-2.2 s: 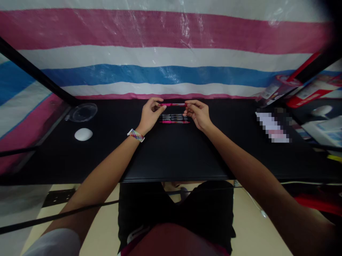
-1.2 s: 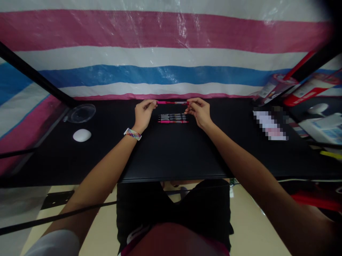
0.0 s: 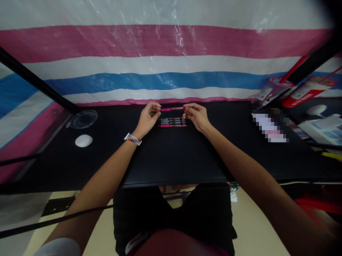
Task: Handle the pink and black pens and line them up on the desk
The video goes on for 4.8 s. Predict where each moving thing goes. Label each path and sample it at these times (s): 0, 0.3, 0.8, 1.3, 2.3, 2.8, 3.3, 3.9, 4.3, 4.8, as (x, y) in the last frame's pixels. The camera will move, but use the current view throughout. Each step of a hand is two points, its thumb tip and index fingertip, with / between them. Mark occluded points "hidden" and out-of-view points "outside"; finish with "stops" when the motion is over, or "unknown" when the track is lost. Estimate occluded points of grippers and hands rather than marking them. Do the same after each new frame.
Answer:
left hand: (162, 112)/(161, 110) (164, 113)/(161, 103) (163, 111)/(163, 108) stops
right hand: (185, 108)/(185, 107) (184, 108)/(184, 108) (183, 109)/(183, 107) (185, 108)/(184, 107) (191, 105)/(179, 102) stops

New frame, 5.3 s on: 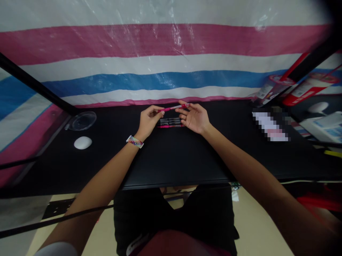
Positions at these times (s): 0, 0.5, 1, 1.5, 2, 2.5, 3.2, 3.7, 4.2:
pink pen: (175, 107) (172, 109) (172, 116) stops
left hand: (165, 113)/(165, 111) (164, 113)/(164, 110) (161, 117)/(164, 117) (160, 115)/(163, 114) (165, 111)/(168, 110) (164, 111)/(168, 113) (165, 114)/(168, 118) stops
right hand: (189, 104)/(178, 102) (184, 106)/(181, 106) (183, 115)/(177, 114) (184, 115)/(178, 112) (183, 113)/(178, 107) (177, 117)/(172, 116) (169, 129)/(169, 133) (169, 130)/(167, 130) (170, 132)/(164, 129)

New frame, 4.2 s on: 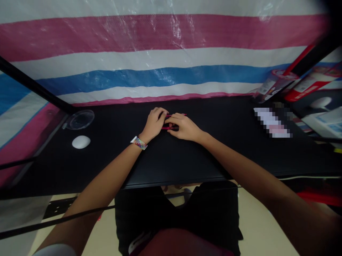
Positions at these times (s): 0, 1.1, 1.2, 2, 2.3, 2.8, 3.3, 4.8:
pink pen: (173, 128) (173, 110) (170, 108) (170, 110) (172, 107) stops
left hand: (165, 112)/(168, 116) (166, 109)/(167, 110) (165, 107)/(166, 107) (160, 105)/(160, 120) (162, 106)/(161, 110) (163, 107)/(160, 108) (161, 107)/(160, 107) (159, 107)/(161, 110)
right hand: (170, 130)/(164, 127) (179, 107)/(177, 111) (181, 106)/(179, 109) (180, 108)/(180, 106) (181, 106)/(182, 104) (182, 106)/(182, 105) stops

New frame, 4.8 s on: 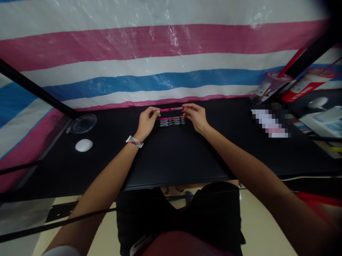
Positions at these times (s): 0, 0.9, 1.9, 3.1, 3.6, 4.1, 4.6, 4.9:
left hand: (159, 111)/(161, 113) (166, 115)/(158, 98) (162, 112)/(162, 110) (161, 111)/(161, 107) (163, 112)/(163, 109) stops
right hand: (184, 109)/(183, 106) (181, 111)/(181, 108) (183, 108)/(180, 103) (185, 106)/(177, 105) (188, 105)/(180, 104) (189, 103)/(179, 103) (188, 103)/(181, 104) (182, 106)/(181, 106)

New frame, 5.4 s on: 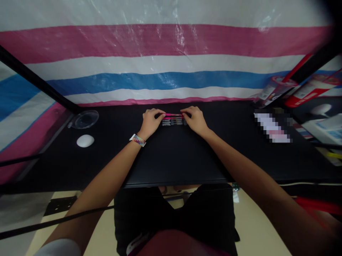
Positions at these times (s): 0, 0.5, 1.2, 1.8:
left hand: (164, 114)/(166, 114) (163, 115)/(166, 114) (163, 109)/(165, 105) (157, 110)/(161, 110)
right hand: (184, 114)/(178, 113) (185, 115)/(178, 116) (185, 110)/(181, 105) (187, 111)/(185, 107)

